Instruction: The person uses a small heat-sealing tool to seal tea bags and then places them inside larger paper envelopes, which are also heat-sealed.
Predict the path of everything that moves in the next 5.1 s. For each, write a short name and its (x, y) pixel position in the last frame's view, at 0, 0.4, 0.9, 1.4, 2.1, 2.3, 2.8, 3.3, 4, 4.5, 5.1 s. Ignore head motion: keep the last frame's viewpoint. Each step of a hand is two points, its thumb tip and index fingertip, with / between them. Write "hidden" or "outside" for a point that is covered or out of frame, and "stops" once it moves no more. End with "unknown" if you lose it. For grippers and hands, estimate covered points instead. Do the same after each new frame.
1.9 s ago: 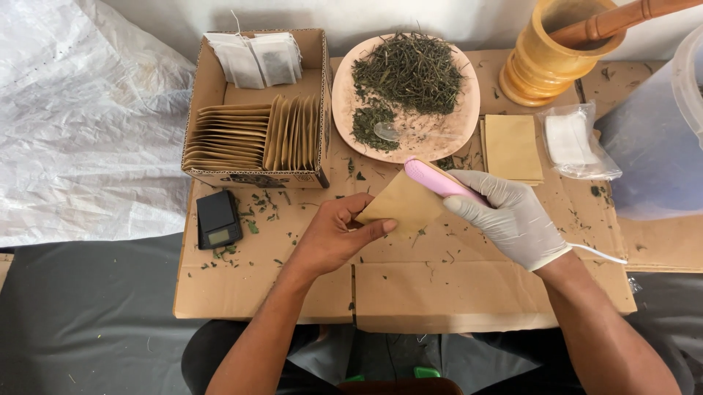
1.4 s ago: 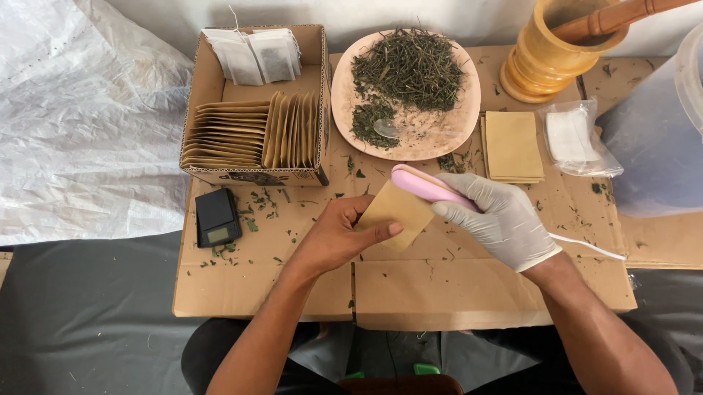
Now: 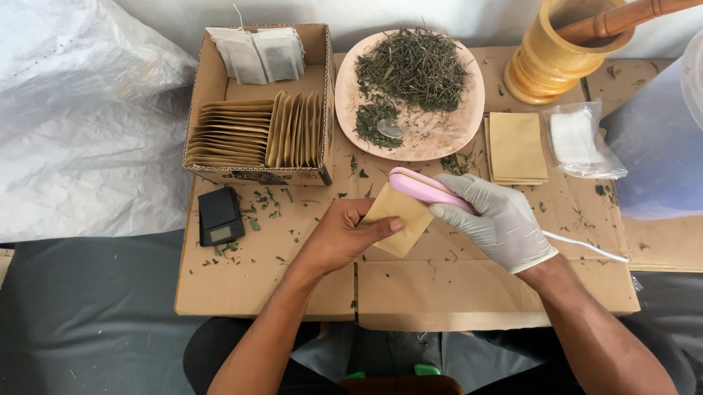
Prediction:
pink heat sealer: (442, 195) (439, 195) (438, 194) (434, 201) (459, 216) (457, 220) (460, 213) stops
brown paper envelope: (399, 219) (398, 219) (397, 223) (395, 221) (249, 126) (249, 100) (276, 105) (281, 106) (289, 98) hidden hidden
left hand: (400, 223)/(403, 224) (398, 224)/(401, 223) (390, 206)/(396, 221) (383, 204)/(375, 233) (233, 118)/(223, 170) (235, 85)/(245, 52) (266, 91)/(265, 66) (267, 93)/(262, 72) (285, 106)/(272, 65) (320, 114)/(276, 69) (332, 122)/(286, 75)
right hand: (428, 208)/(437, 178) (429, 208)/(437, 177) (429, 206)/(435, 176) (421, 209)/(424, 175) (450, 226)/(445, 197) (446, 228)/(445, 200) (444, 231)/(450, 199) (446, 232)/(448, 193) (444, 222)/(450, 205) (443, 225)/(445, 192) (441, 230)/(449, 189)

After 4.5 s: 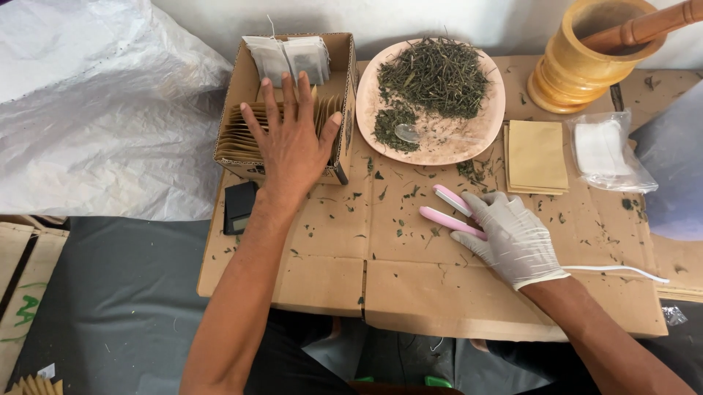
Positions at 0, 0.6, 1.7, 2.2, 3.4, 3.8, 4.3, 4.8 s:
white tea bag: (269, 60) (269, 60) (269, 60) (269, 60) (269, 60) (256, 53) (255, 56) (246, 57)
left hand: (340, 116)/(301, 74) (349, 124)/(310, 80) (411, 223)/(384, 239) (407, 217)/(384, 236) (278, 88)/(296, 73) (286, 88)/(282, 86) (289, 88)/(281, 84) (260, 79)/(269, 75)
right hand: (456, 230)/(460, 198) (454, 235)/(465, 195) (431, 251)/(425, 238) (430, 248)/(424, 238) (431, 232)/(420, 231) stops

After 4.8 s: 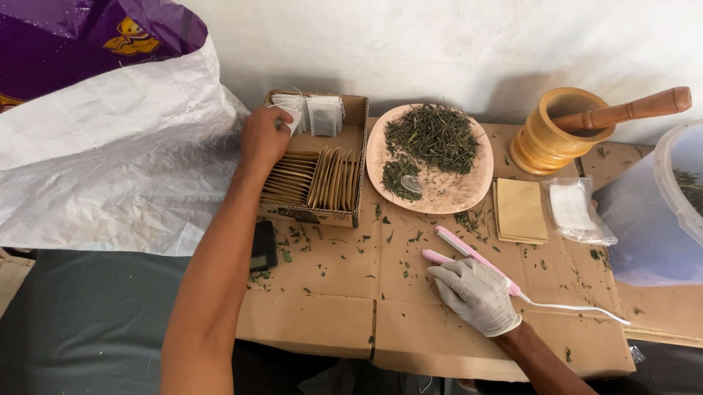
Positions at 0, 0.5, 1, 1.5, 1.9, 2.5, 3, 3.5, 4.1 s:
pink heat sealer: (475, 256) (475, 256) (475, 256) (475, 256) (475, 256) (470, 262) (498, 249) (466, 256) (460, 253)
white tea bag: (288, 114) (293, 81) (421, 188) (464, 252) (463, 262) (427, 250) (427, 247) (452, 264) (456, 262)
left hand: (282, 127)/(291, 123) (284, 100)/(295, 80) (405, 212)/(411, 190) (448, 271)/(442, 256) (454, 265)/(447, 221) (413, 250)/(419, 215) (415, 247)/(416, 210) (440, 262)/(450, 232) (436, 259)/(442, 225)
right hand: (441, 274)/(433, 271) (443, 274)/(436, 270) (482, 220)/(482, 186) (449, 242)/(450, 236) (452, 248)/(454, 238) (460, 281)/(469, 244) (494, 268)/(484, 235) (454, 273)/(454, 238) (449, 267)/(449, 237)

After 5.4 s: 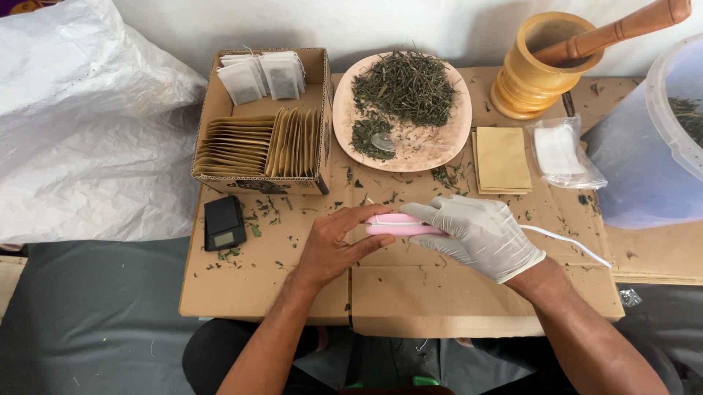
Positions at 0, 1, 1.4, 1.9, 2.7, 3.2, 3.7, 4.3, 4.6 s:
pink heat sealer: (417, 227) (403, 222) (400, 219) (411, 212) (413, 216) (412, 216) (414, 215) stops
white tea bag: hidden hidden hidden (367, 218) (386, 227) (386, 227) (386, 226) stops
left hand: (391, 239)/(387, 207) (386, 233)/(384, 205) (385, 231)/(382, 200) (386, 228)/(364, 180) (387, 225)/(384, 213) (382, 224)/(380, 220) (383, 224)/(381, 221) (376, 217)/(378, 218) (380, 218)/(378, 215)
right hand: (418, 234)/(409, 208) (411, 228)/(401, 203) (409, 226)/(401, 203) (412, 221)/(408, 197) (404, 235)/(400, 206) (410, 231)/(399, 211) (414, 228)/(401, 213) (413, 220)/(402, 206) (410, 221)/(401, 203)

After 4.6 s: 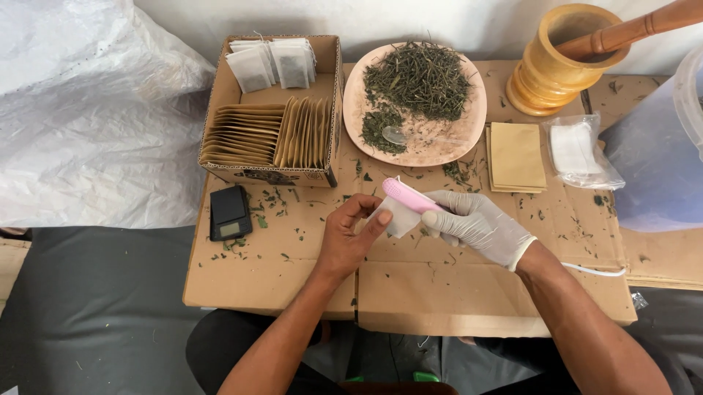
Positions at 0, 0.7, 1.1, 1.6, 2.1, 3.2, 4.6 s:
white tea bag: (398, 216) (398, 215) (400, 215) (401, 215) (400, 217) (394, 224) (357, 185)
left hand: (390, 213)/(388, 210) (391, 212)/(389, 211) (390, 211)/(389, 211) (390, 211)/(390, 213) (390, 211)/(389, 211) (393, 220)/(395, 222) (348, 193)/(351, 193)
right hand: (421, 217)/(411, 199) (420, 214)/(412, 195) (421, 212)/(413, 194) (424, 213)/(414, 196) (420, 216)/(418, 191) stops

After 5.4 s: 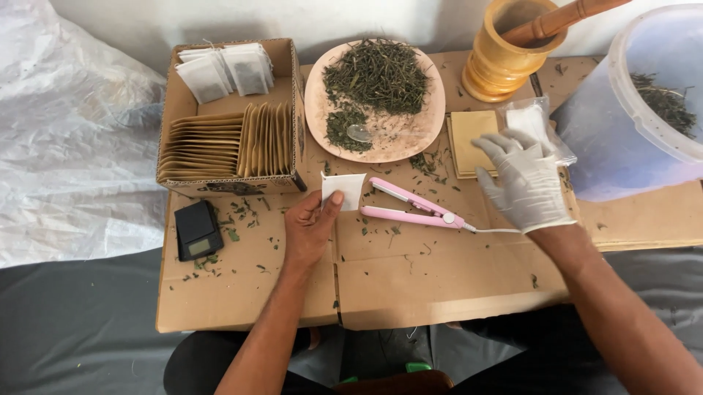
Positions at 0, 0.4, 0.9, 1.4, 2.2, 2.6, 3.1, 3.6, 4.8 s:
white tea bag: (343, 192) (343, 194) (343, 193) (343, 193) (360, 231) (379, 242) (374, 237) (369, 236) (377, 256)
brown paper envelope: (473, 139) (474, 145) (476, 149) (480, 139) (381, 209) (363, 232) (359, 247) (352, 254) (362, 234)
left hand: (335, 200)/(339, 199) (334, 201)/(338, 199) (336, 200)/(341, 198) (340, 197)/(340, 215) (358, 234)/(364, 229) (371, 245)/(376, 239) (370, 239)/(379, 229) (367, 235)/(376, 230) (348, 232)/(356, 247)
right hand: (480, 170)/(477, 142) (482, 181)/(479, 151) (488, 179)/(485, 166) (511, 148)/(502, 147) (424, 198)/(410, 194) (401, 208)/(392, 207) (379, 238)/(361, 173) (382, 223)/(366, 214) (387, 228)/(385, 225)

